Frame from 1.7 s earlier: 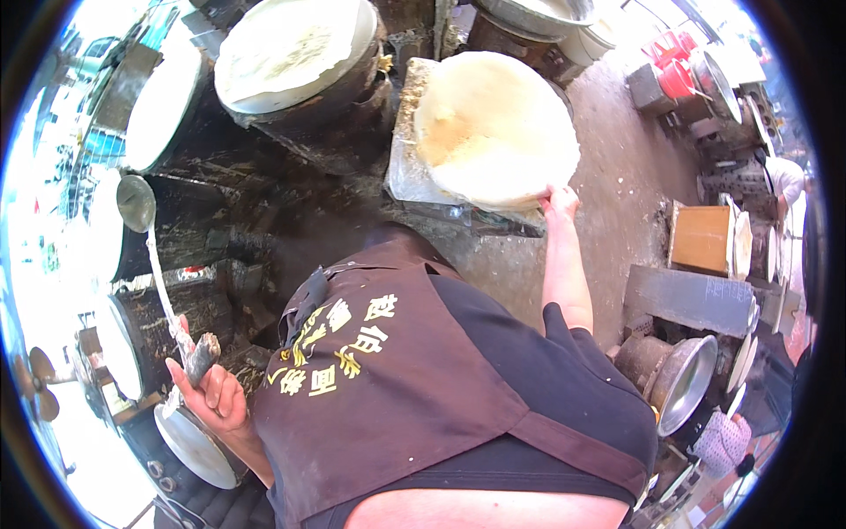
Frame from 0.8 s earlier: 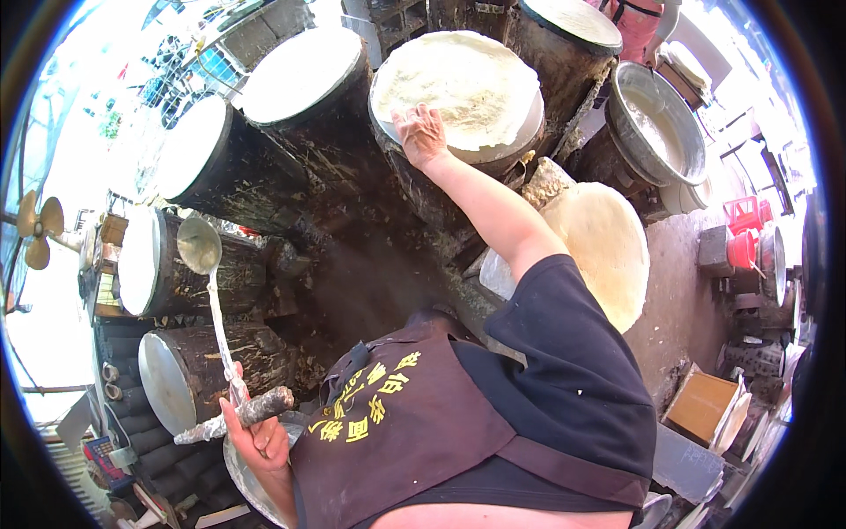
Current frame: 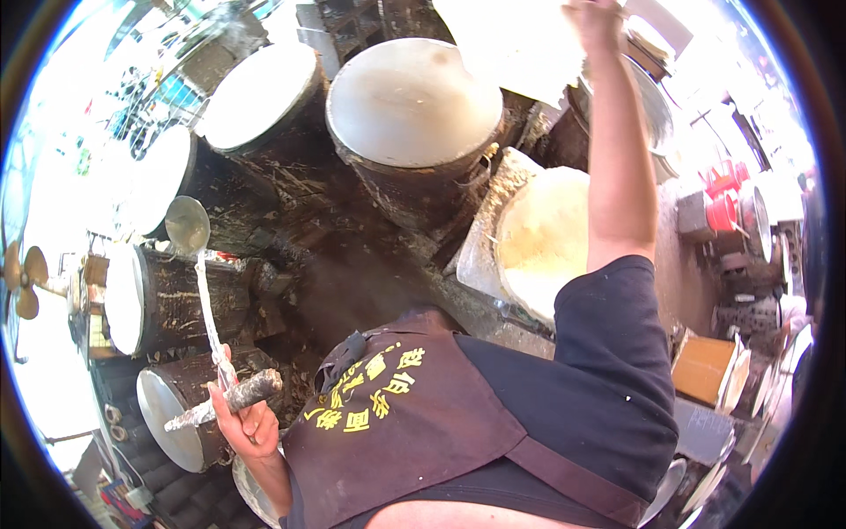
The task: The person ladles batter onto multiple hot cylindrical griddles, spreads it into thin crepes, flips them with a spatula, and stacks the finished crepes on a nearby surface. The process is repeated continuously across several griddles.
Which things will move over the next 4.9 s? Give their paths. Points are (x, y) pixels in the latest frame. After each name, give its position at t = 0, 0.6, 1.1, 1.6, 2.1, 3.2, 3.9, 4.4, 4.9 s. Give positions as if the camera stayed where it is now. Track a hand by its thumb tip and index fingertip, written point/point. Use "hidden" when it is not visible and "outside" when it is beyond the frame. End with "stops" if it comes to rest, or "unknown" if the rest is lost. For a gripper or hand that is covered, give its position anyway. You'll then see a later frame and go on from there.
long-handled metal ladle: (205, 291) (234, 251) (234, 265) (214, 317) (234, 315) (191, 470) (227, 476) (232, 481) (229, 485)
long batter-crusted spatula: (227, 399) (229, 369) (241, 384) (241, 416) (245, 400) (425, 110) (211, 388) (280, 494) (262, 483)
thin round crepe: (513, 40) (566, 250) (566, 249) (553, 245) (528, 227) stops
thin round crepe: (123, 299) (123, 299) (123, 299) (123, 299) (123, 299) (123, 299) (123, 299) (123, 299) (128, 280)
left hand: (206, 384)/(221, 351) (209, 353)/(233, 317) (218, 370)/(238, 333) (225, 408)/(238, 377) (245, 381)/(256, 361) (224, 483)/(239, 495) (263, 503)/(255, 481) (270, 493)/(264, 478) (257, 494)/(259, 477)
right hand: (600, 4)/outside (632, 286)/(636, 279) (624, 280)/(639, 268) (614, 274)/(621, 264) (324, 274)/(304, 253) (468, 135)/(464, 121) (261, 367)/(243, 364) (223, 408)/(209, 415) (169, 265)/(167, 266)

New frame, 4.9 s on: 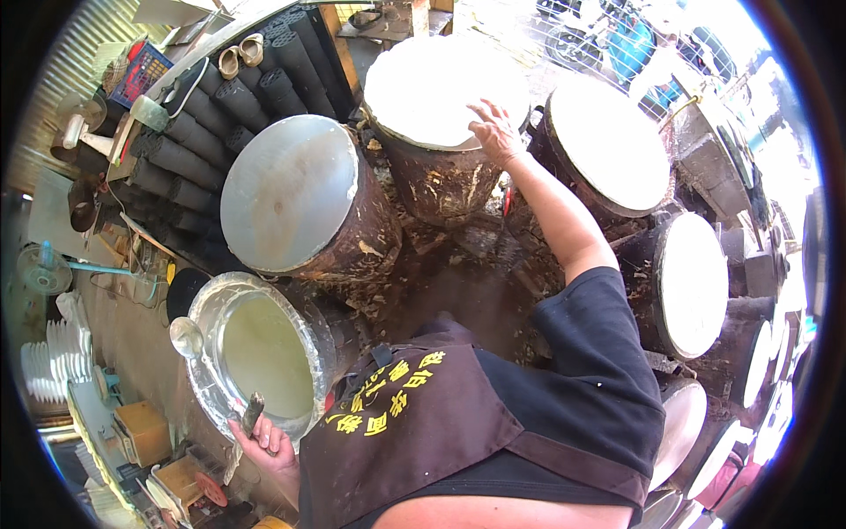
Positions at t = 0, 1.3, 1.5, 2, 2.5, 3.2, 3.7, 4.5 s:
long-handled metal ladle: (210, 374) (211, 337) (221, 345) hidden hidden (282, 405) (270, 393) (296, 379)
long batter-crusted spatula: (245, 430) (223, 384) (236, 364) (270, 315) (268, 370) (272, 437) (273, 387) (342, 375)
thin round crepe: (443, 90) (507, 469) (542, 520) outside (538, 516) outside hidden hidden
left hand: (225, 421)/(250, 427) (209, 372)/(224, 385) (214, 359)/(226, 374) (250, 326)/(253, 340) (251, 349)/(255, 364) (280, 425)/(291, 432) (288, 429)/(282, 416) (288, 413)/(290, 400)
right hand: (478, 133)/(474, 129) (539, 435)/(539, 433) (569, 505)/(567, 504) outside outside (503, 448)/(513, 431) (326, 429)/(317, 408) (385, 438)/(380, 415)

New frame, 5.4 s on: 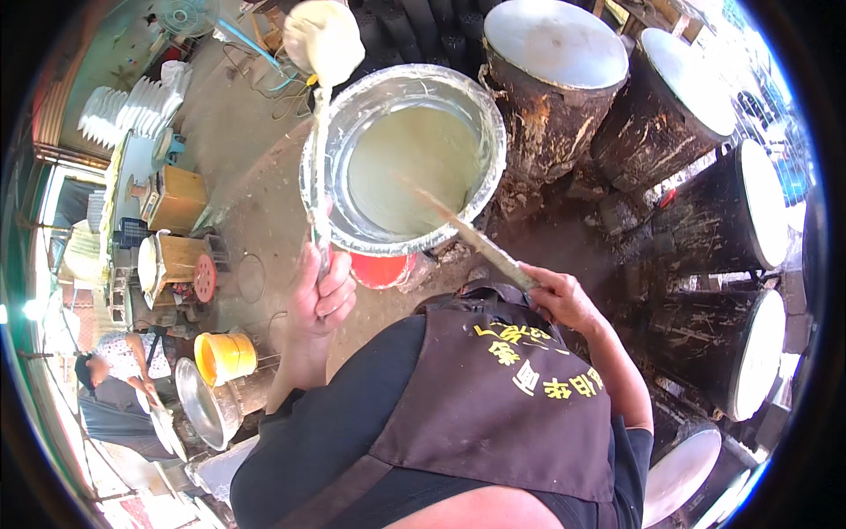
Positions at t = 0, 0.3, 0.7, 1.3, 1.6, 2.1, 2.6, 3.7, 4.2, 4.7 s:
long-handled metal ladle: (321, 132) (382, 153) (461, 103) (590, 26) outside outside (349, 89) (385, 82) (383, 88) (383, 99)
long batter-crusted spatula: (469, 233) (466, 146) (546, 108) (635, 68) (626, 76) (598, 56) (594, 41) (547, 26) (539, 23) (559, 10)
left hand: (305, 246)/(326, 210) (363, 214)/(380, 197) (417, 143)/(441, 138) (583, 66)/(576, 49) (533, 25)/(532, 3) (505, 34)/(503, 27) (348, 152)/(360, 138) (392, 140)/(403, 126) (408, 152)/(413, 136) (414, 166)/(417, 152)
right hand: (534, 293)/(521, 266) (518, 221)/(508, 184) (579, 206)/(581, 172) (658, 133)/(656, 103) (644, 138)/(644, 112) (608, 104)/(610, 85) (603, 86)/(600, 67) (586, 65)/(571, 47) (585, 58)/(568, 41) (592, 43)/(576, 29)

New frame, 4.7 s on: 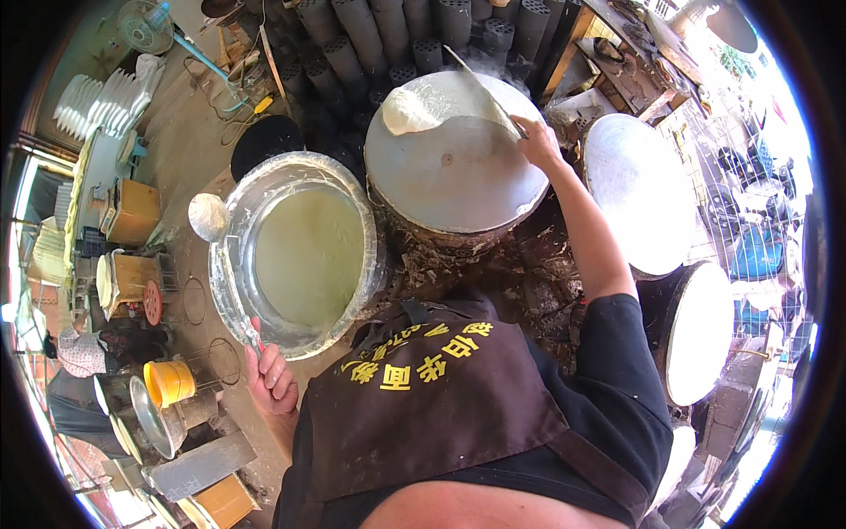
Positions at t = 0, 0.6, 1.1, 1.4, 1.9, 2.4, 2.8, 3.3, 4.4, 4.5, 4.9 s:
long-handled metal ladle: (229, 271) (231, 282) (238, 278) (237, 280) (249, 279) (233, 249) (237, 255) (247, 252) (294, 224) (300, 216) (319, 216)
long batter-crusted spatula: (486, 95) (441, 142) (456, 137) (449, 157) (481, 188) (389, 204) (466, 234) (467, 233) (515, 129) (516, 114) (542, 159)
left hand: (246, 350)/(258, 323) (250, 362)/(264, 335) (258, 362)/(271, 333) (258, 366)/(272, 338) (266, 362)/(282, 333) (233, 333)/(252, 303) (230, 329)/(251, 305) (237, 332)/(261, 307) (263, 326)/(296, 298) (265, 323)/(298, 295) (282, 329)/(311, 302)
right hand: (520, 144)/(503, 122) (516, 159)/(497, 146) (535, 144)/(517, 136) (534, 150)/(516, 144) (587, 192)/(574, 184) (410, 267)/(414, 241) (478, 305)/(482, 275) (487, 305)/(492, 282) (549, 185)/(545, 173) (542, 164)/(537, 153) (544, 237)/(552, 206)

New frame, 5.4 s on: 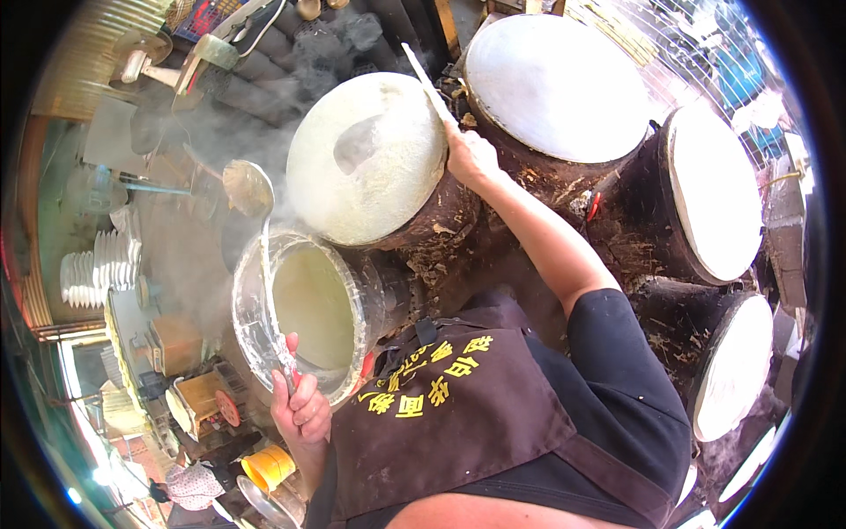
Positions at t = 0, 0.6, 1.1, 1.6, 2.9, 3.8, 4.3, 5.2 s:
long-handled metal ladle: (267, 264) (277, 262) (269, 295) (279, 318) (339, 256) (363, 309) (454, 262) (512, 217)
long batter-crusted spatula: (431, 90) (408, 120) (400, 112) (375, 119) (364, 243) (248, 344) (376, 343) (421, 324)
thin round crepe: (714, 192) (714, 192) (714, 192) (714, 192) (714, 192) (714, 192) (717, 194) (772, 173)
left hand: (270, 372)/(292, 339) (277, 373)/(302, 338) (280, 397)/(301, 364) (294, 420)/(314, 387) (334, 274)/(341, 281) (306, 348)/(332, 347) (374, 327)/(403, 309) (417, 303)/(447, 277)
right hand: (458, 144)/(448, 118) (449, 159)/(423, 137) (449, 162)/(426, 142) (434, 141)/(408, 127) (426, 293)/(412, 268) (361, 370)/(337, 352) (663, 224)/(677, 205) unknown

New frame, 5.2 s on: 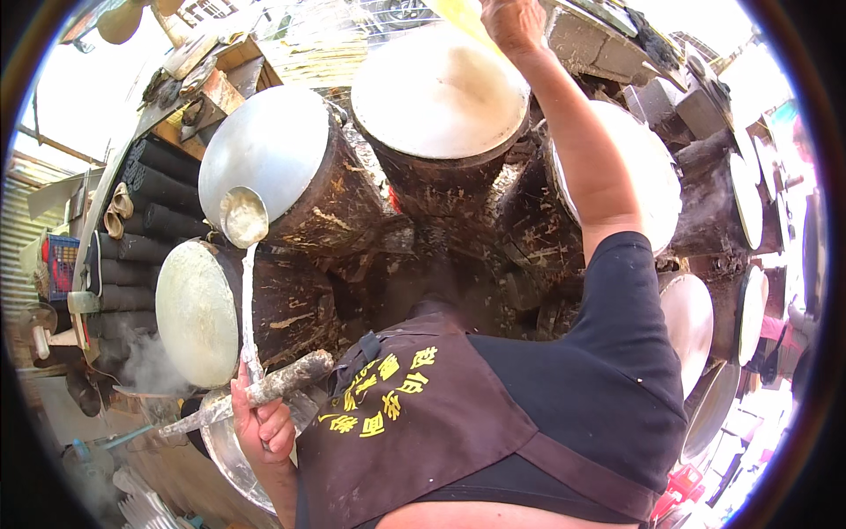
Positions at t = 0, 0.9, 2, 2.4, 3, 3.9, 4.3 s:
long-handled metal ladle: (247, 291) (326, 392) (441, 448) (392, 430) (380, 406) (391, 380) (390, 381)
long batter-crusted spatula: (249, 395) (288, 445) (388, 496) (315, 475) (467, 299) (461, 267) (456, 265)
thin round crepe: (463, 16) (546, 358) (613, 466) (613, 466) (613, 466) hidden hidden
left hand: (231, 385)/(242, 357) (284, 436)/(301, 415) (379, 488)/(405, 482) (358, 459)/(374, 445) (377, 452)/(373, 433) (391, 430)/(386, 415) (391, 436)/(384, 419)
right hand: outside (582, 397)/(584, 395) (594, 510)/(596, 515) (409, 483)/(399, 466) (476, 351)/(480, 335) (470, 306)/(473, 289) (467, 307)/(470, 291)

